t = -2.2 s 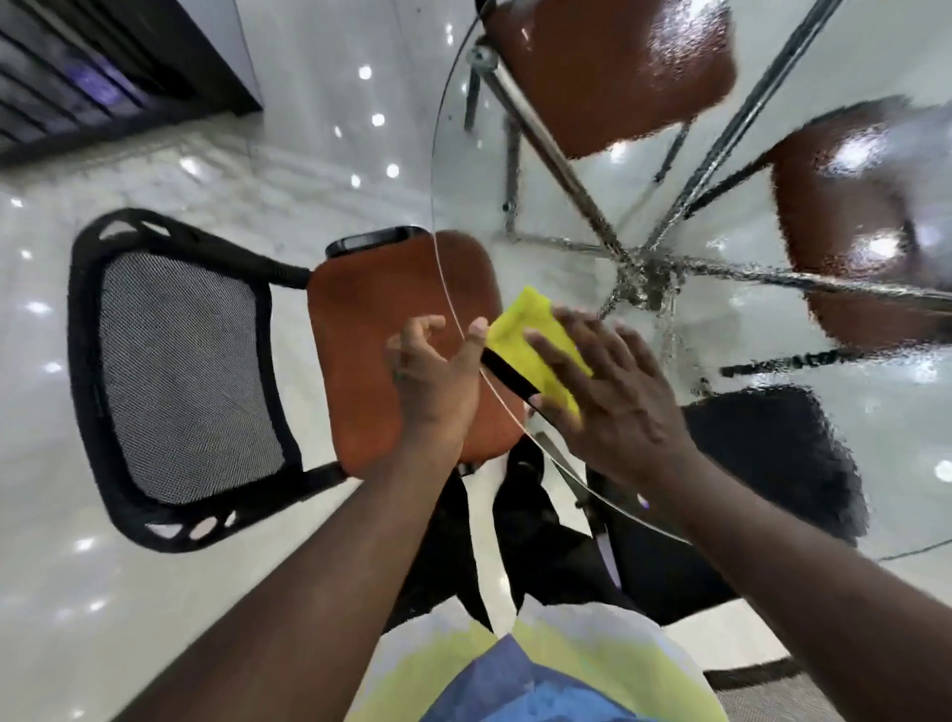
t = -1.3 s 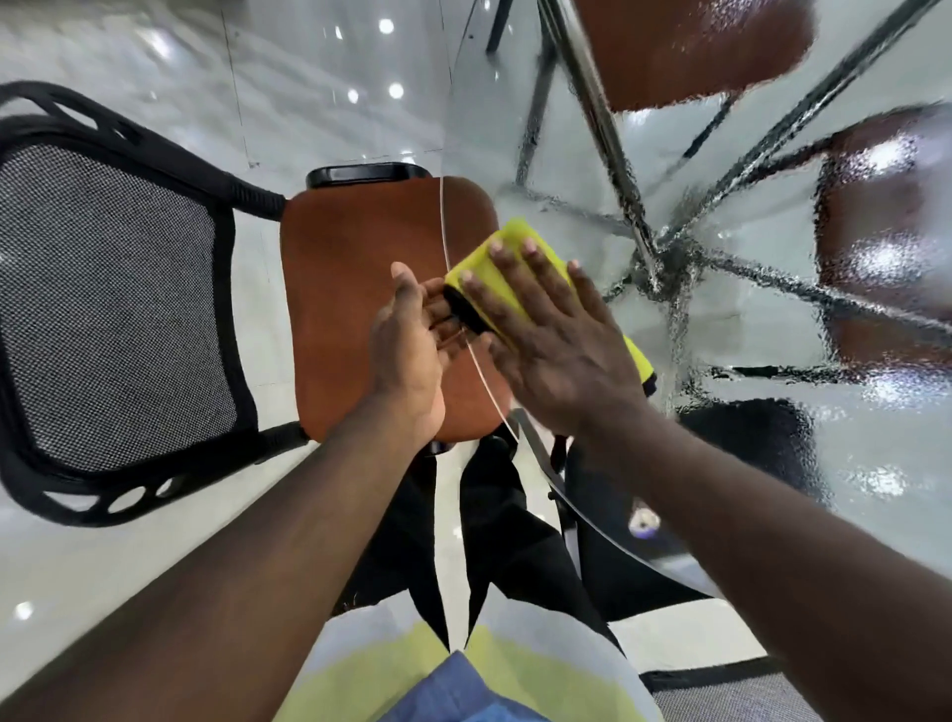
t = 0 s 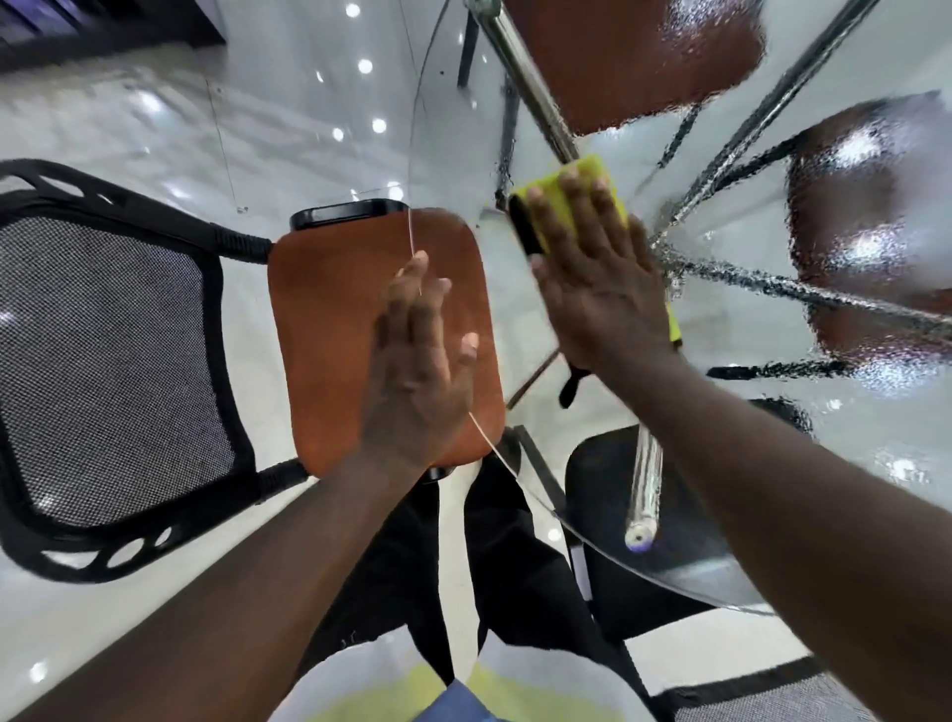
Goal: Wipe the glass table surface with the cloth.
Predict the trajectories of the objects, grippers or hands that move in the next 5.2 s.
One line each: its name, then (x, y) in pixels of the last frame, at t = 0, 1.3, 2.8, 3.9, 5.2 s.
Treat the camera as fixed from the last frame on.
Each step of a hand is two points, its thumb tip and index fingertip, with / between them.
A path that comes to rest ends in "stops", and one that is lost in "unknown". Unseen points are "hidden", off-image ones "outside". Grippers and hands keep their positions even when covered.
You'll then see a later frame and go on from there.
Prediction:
yellow and black cloth: (591, 260) (749, 349) (695, 412) (619, 488) (812, 379)
left hand: (465, 338)/(444, 283) (551, 313)/(567, 253) (555, 313)/(571, 257) (551, 310)/(567, 254) (624, 369)/(658, 313)
right hand: (558, 265)/(567, 199) (708, 323)/(757, 270) (654, 405)/(678, 346) (570, 509)/(544, 461) (780, 361)/(829, 312)

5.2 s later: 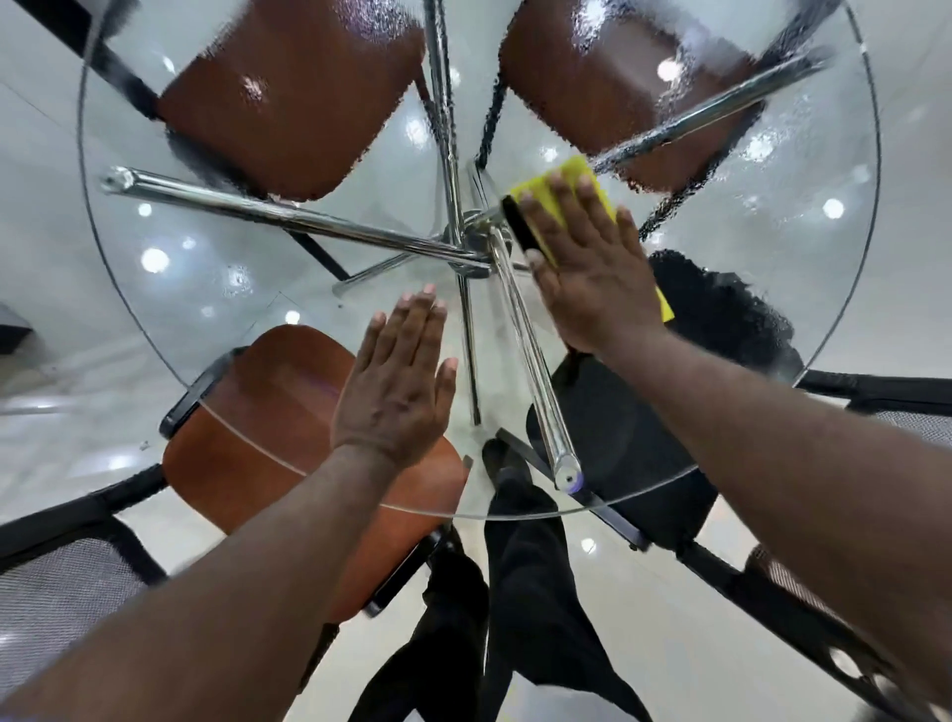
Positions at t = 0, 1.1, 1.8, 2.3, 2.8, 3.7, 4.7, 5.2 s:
yellow and black cloth: (580, 249) (625, 249) (721, 306) (759, 315) (767, 314) (625, 354) (638, 366) (702, 335)
right hand: (547, 254)/(548, 192) (579, 243)/(586, 181) (686, 291)/(719, 237) (721, 287)/(759, 233) (731, 294)/(774, 245) (579, 382)/(561, 326) (589, 353)/(615, 293) (645, 312)/(688, 259)

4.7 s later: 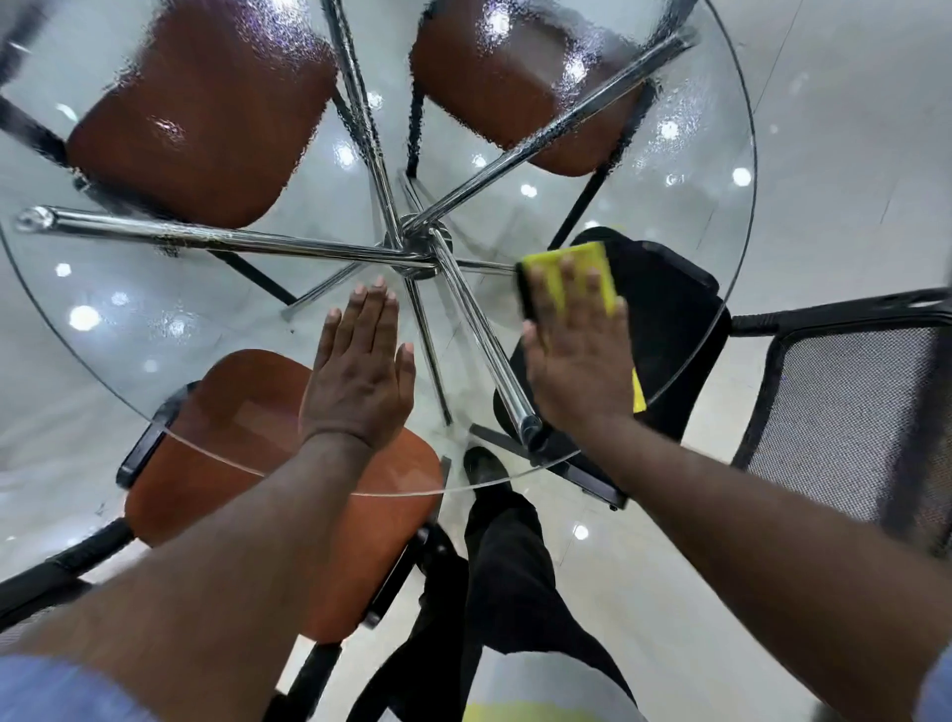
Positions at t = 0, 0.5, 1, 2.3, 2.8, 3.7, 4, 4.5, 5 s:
yellow and black cloth: (577, 327) (627, 290) (571, 228) (552, 285) (612, 348) (625, 118) (638, 190) (713, 205) (730, 231)
left hand: (400, 344)/(381, 291) (402, 346)/(383, 291) (397, 349)/(377, 294) (399, 343)/(379, 291) (423, 326)/(406, 289) (520, 261)/(505, 204) stops
right hand: (532, 324)/(545, 265) (574, 278)/(603, 225) (527, 223)/(549, 166) (521, 305)/(504, 251) (560, 350)/(565, 297) (599, 121)/(595, 69) (592, 200)/(593, 142) (663, 200)/(681, 144) (696, 206)/(728, 163)

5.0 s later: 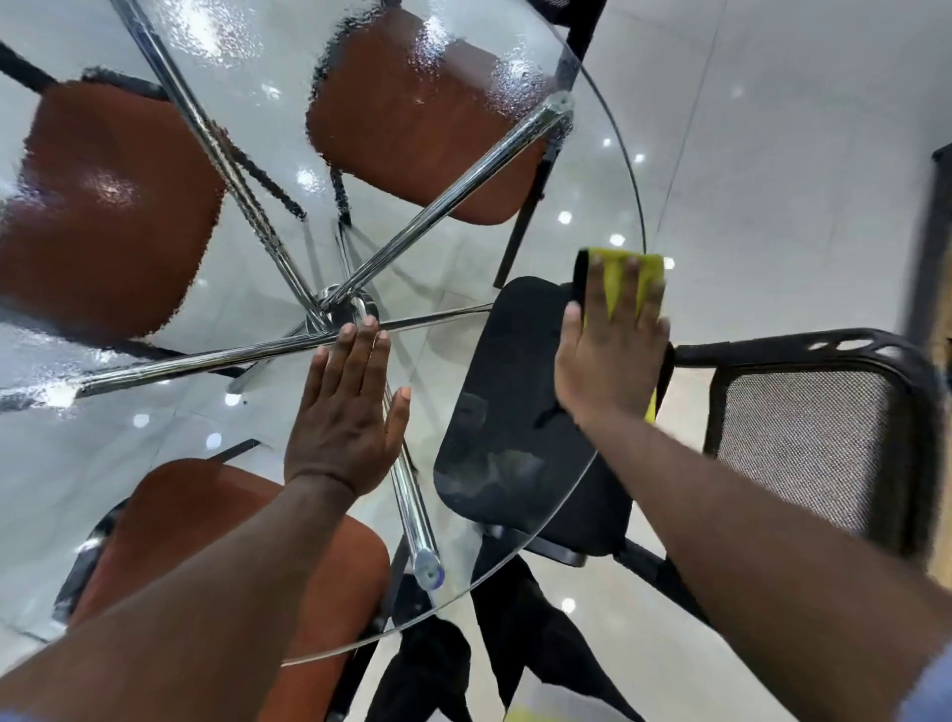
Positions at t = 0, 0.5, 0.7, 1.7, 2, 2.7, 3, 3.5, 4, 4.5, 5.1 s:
yellow and black cloth: (617, 327) (611, 350) (602, 329) (532, 448) (640, 300) (514, 522) (563, 659) outside hidden hidden hidden
left hand: (393, 392)/(372, 333) (397, 390)/(375, 333) (398, 390)/(376, 330) (400, 392)/(376, 333) (400, 393)/(379, 333) (408, 404)/(387, 348) (409, 568)/(400, 514) outside/(387, 671) unknown
right hand: (578, 304)/(607, 254) (565, 340)/(587, 286) (571, 312)/(577, 255) (496, 456)/(488, 404) (611, 285)/(627, 235) (509, 564)/(478, 521) (528, 619)/(499, 573) outside unknown

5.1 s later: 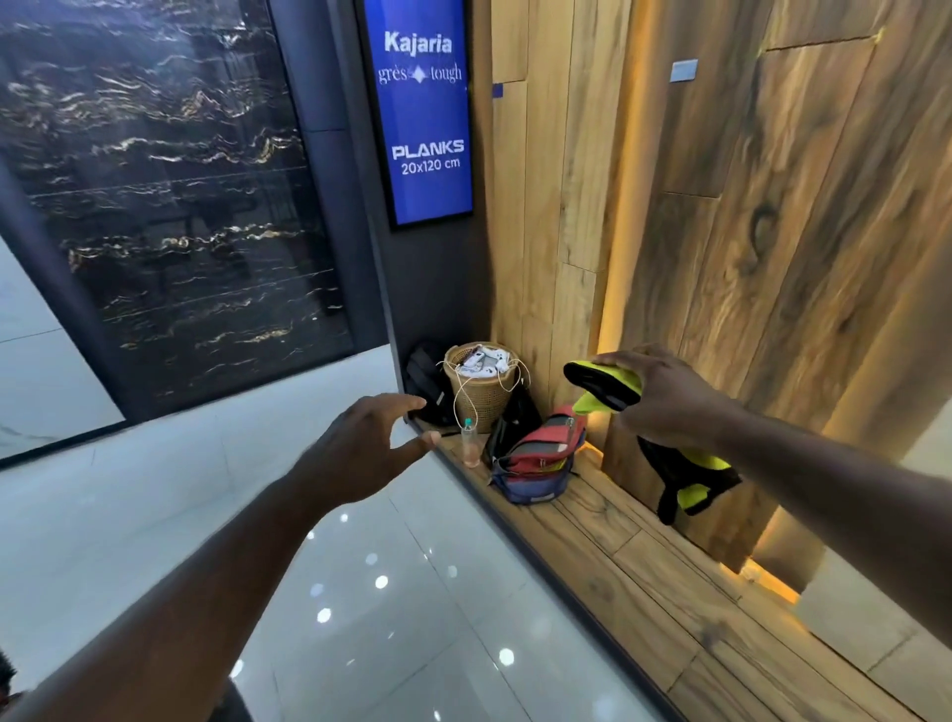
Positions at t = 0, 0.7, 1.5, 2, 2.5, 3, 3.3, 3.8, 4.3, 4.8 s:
yellow and black cloth: (649, 429) (418, 298) (8, 351) outside outside outside outside outside outside outside
left hand: (434, 427)/(421, 390) (316, 318)/(300, 308) outside outside outside outside outside outside outside outside
right hand: (617, 411)/(593, 344) (408, 300)/(384, 271) outside outside outside outside outside outside outside outside

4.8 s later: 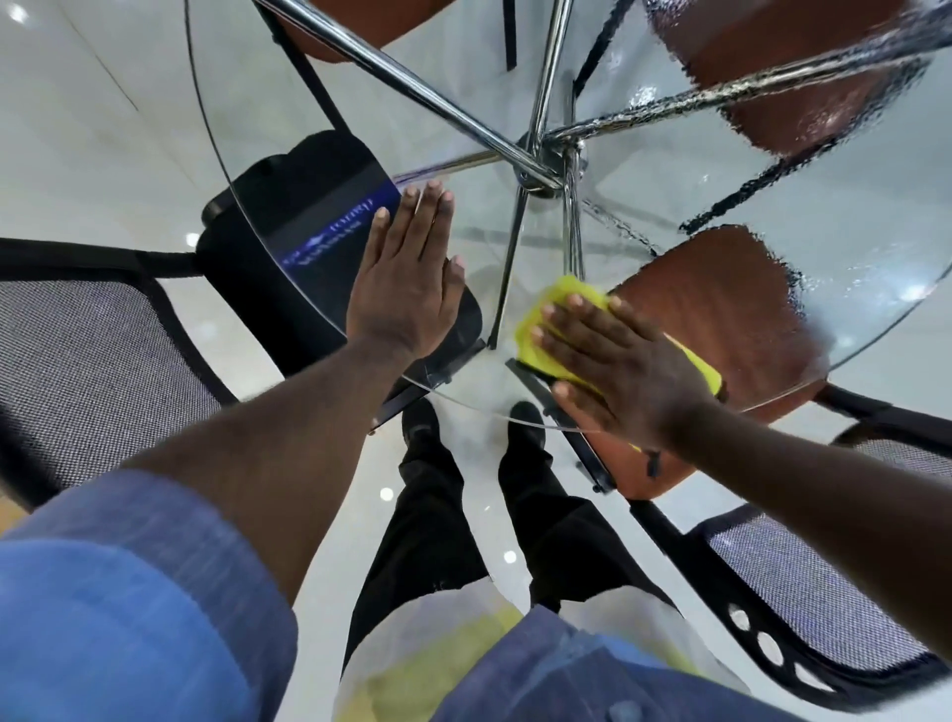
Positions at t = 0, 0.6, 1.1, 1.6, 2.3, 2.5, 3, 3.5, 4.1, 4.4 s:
yellow and black cloth: (610, 357) (624, 388) (621, 301) (607, 203) (626, 207) (660, 269) (671, 249) (709, 292) (698, 329) (657, 275)
left hand: (452, 254)/(437, 191) (456, 256)/(435, 194) (465, 257)/(439, 191) (463, 261)/(437, 195) (461, 260)/(434, 195) (465, 255)/(438, 191) (462, 256)/(437, 191) (464, 260)/(456, 200) (477, 266)/(459, 199) (479, 268)/(457, 199)
right hand: (573, 387)/(554, 334) (577, 411)/(556, 359) (575, 302)/(564, 248) (561, 205)/(560, 140) (578, 198)/(583, 134) (617, 240)/(651, 182) (640, 221)/(680, 171) (676, 247)/(729, 207) (676, 280)/(727, 244) (619, 262)/(624, 207)

